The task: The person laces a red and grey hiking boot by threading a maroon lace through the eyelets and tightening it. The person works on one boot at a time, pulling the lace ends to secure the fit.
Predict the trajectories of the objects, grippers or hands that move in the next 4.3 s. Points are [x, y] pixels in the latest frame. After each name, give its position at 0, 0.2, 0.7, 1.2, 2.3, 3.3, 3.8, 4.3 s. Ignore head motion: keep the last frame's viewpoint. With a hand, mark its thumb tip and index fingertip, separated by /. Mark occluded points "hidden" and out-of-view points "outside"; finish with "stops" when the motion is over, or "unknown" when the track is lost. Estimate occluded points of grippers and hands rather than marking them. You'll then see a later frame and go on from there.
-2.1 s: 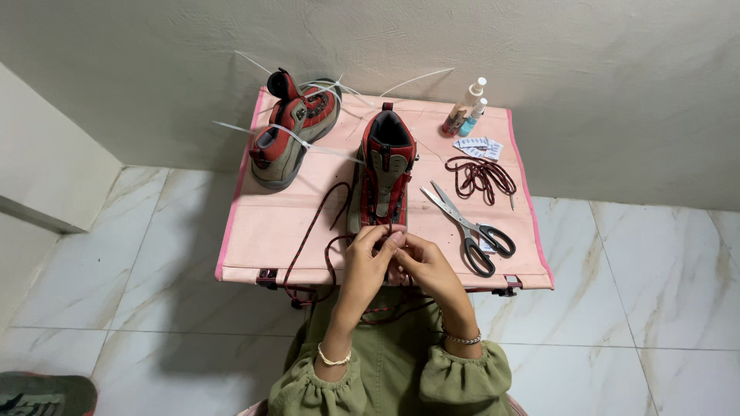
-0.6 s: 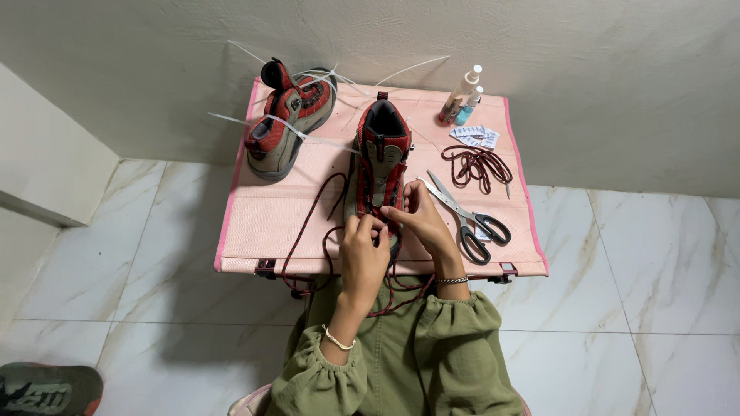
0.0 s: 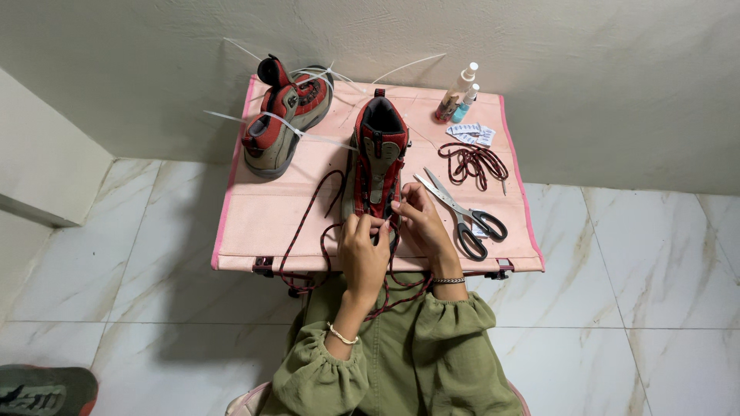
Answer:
maroon boot lace: [377, 214] [377, 212] [383, 211] [390, 210] [396, 209] [384, 210] [375, 213] [370, 211]
left hand: [386, 227]/[379, 228] [386, 224]/[382, 228] [399, 214]/[382, 221] [394, 208]/[386, 206] [394, 213]/[394, 205] [379, 216]/[375, 207] [364, 194]/[370, 211] [332, 200]/[309, 189]
right hand: [387, 205]/[399, 192] [389, 201]/[401, 190] [397, 199]/[399, 204] [400, 200]/[394, 207] [433, 198]/[423, 200] [393, 209]/[399, 201] [391, 212]/[398, 207] [391, 211]/[396, 207]

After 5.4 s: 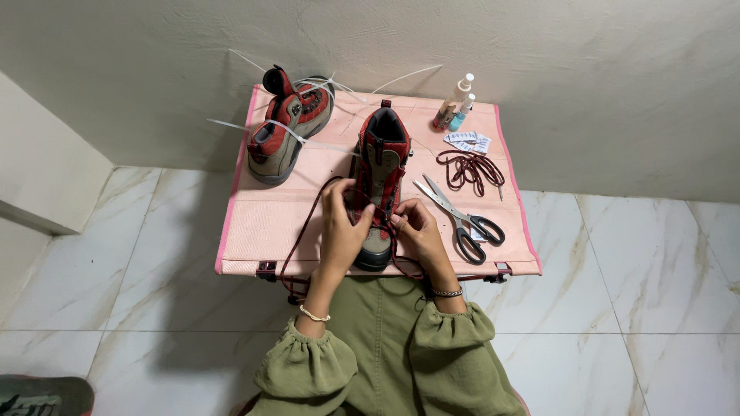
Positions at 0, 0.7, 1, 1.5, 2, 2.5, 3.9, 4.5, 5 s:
left hand: [371, 207]/[352, 180] [387, 216]/[364, 209] [382, 213]/[367, 220] [377, 207]/[367, 197] [373, 209]/[365, 218] [383, 215]/[370, 211] [358, 208]/[358, 214] [380, 216]/[372, 199] [359, 204]/[355, 210]
right hand: [390, 215]/[394, 211] [388, 216]/[394, 211] [388, 216]/[394, 212] [388, 220]/[394, 215] [383, 231]/[395, 221] [392, 234]/[396, 218] [443, 220]/[435, 195] [423, 230]/[423, 220] [407, 223]/[405, 212]

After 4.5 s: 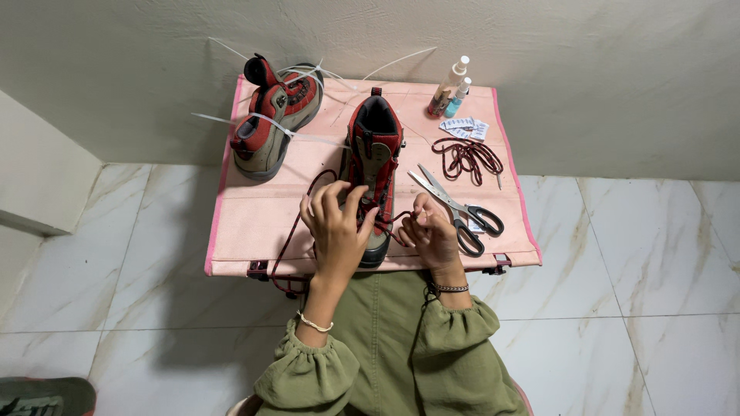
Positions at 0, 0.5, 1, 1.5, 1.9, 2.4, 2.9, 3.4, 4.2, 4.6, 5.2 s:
maroon boot lace: [378, 216] [369, 214] [375, 215] [366, 214] [364, 210] [373, 212] [366, 204] [372, 206] [369, 204] [363, 207] [352, 210]
left hand: [373, 208]/[364, 190] [351, 195]/[347, 201] [374, 209]/[363, 195] [352, 200]/[350, 204] [351, 198]/[336, 182] [372, 203]/[369, 202] [349, 190]/[344, 183] [372, 194]/[363, 199] [373, 200]/[364, 189] [351, 192]/[352, 192] [326, 212]/[323, 207]
right hand: [419, 221]/[419, 210] [403, 214]/[400, 202] [393, 212]/[394, 212] [388, 218]/[389, 218] [382, 226]/[388, 219] [383, 218]/[392, 214] [382, 218]/[390, 210] [384, 214]/[389, 210] [379, 215]/[380, 205] [379, 214]/[372, 209] [385, 214]/[382, 198]

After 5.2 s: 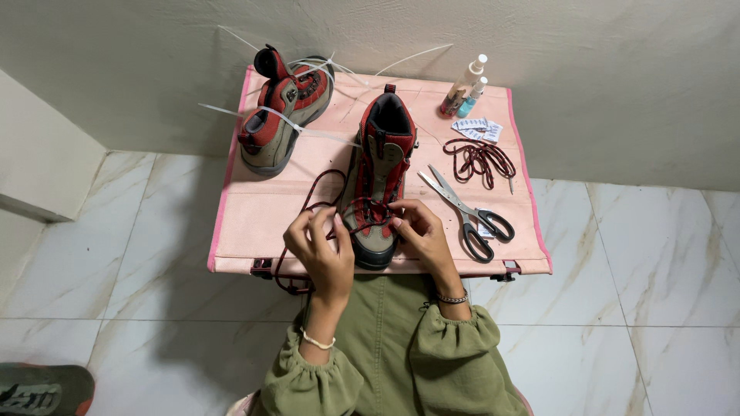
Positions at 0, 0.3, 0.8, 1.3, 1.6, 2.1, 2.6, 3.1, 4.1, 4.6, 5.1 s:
maroon boot lace: [362, 215] [359, 213] [357, 215] [329, 215] [326, 218] [317, 215] [324, 235] [317, 252] [336, 254] [353, 230] [359, 214]
left hand: [335, 217]/[332, 211] [361, 234]/[357, 218] [352, 220]/[348, 223] [339, 240]/[340, 233] [347, 242]/[345, 232] [320, 212]/[328, 208] [367, 261]/[377, 257] [277, 226]/[291, 215] [325, 236]/[340, 230] [352, 230]/[349, 229] [327, 224]/[328, 222]
right hand: [395, 219]/[393, 203] [392, 220]/[388, 202] [383, 232]/[389, 205] [385, 228]/[391, 204] [358, 222]/[365, 216] [364, 239]/[367, 238] [380, 234]/[358, 240] [364, 289]/[355, 285] [356, 276]/[348, 276] [377, 205]/[382, 204] [447, 201]/[463, 192]

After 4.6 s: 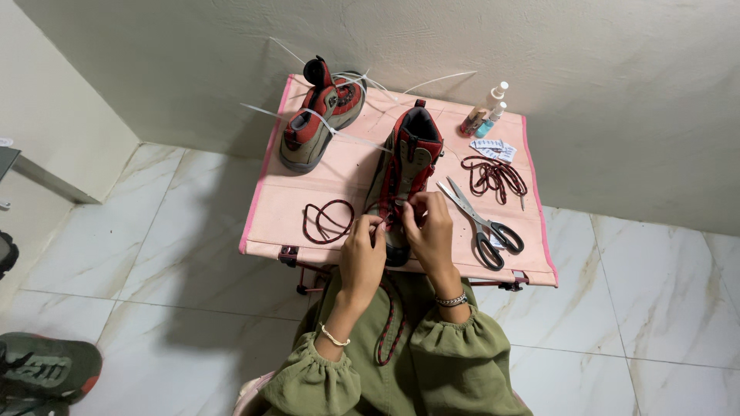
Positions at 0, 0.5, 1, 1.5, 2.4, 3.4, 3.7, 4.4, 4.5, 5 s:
maroon boot lace: [383, 224] [387, 212] [398, 205] [385, 214] [425, 208] [415, 211] [416, 211] [411, 208] [411, 209] [403, 224]
left hand: [382, 224]/[379, 224] [359, 217]/[360, 216] [390, 202]/[397, 206] [370, 217]/[375, 220] [423, 215]/[424, 214] [410, 216]/[408, 199] [410, 218]/[412, 204] [407, 209]/[404, 211] [402, 208]/[401, 212] [385, 209]/[386, 208]
right hand: [407, 203]/[411, 203] [467, 209]/[482, 202] [414, 196]/[423, 172] [419, 176]/[444, 160] [449, 206]/[434, 203] [424, 222]/[425, 221] [425, 219]/[425, 216] [411, 219]/[414, 211] stops

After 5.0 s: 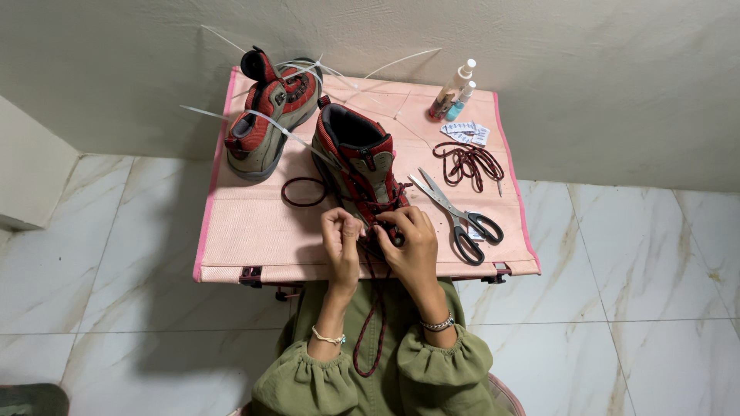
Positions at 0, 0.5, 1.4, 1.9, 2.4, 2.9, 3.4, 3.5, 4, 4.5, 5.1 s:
maroon boot lace: [369, 233] [374, 229] [358, 239] [373, 234] [325, 208] [372, 219] [347, 209] [366, 216] [375, 217] [340, 211] [370, 220]
left hand: [348, 219]/[349, 217] [368, 228]/[364, 225] [280, 211]/[291, 230] [373, 229]/[369, 230] [272, 211]/[279, 206] [381, 228]/[373, 224] [334, 217]/[325, 196] [369, 225]/[368, 207] [377, 228]/[383, 215] [318, 211]/[316, 210] [377, 225]/[375, 223]
right hand: [374, 225]/[378, 218] [390, 229]/[379, 222] [399, 235]/[383, 223] [397, 235]/[381, 222] [396, 232]/[384, 222] [391, 234]/[383, 221] [395, 235]/[387, 213] [393, 237]/[388, 214] [384, 239]/[392, 210] [388, 246]/[398, 207] [392, 243]/[402, 207]

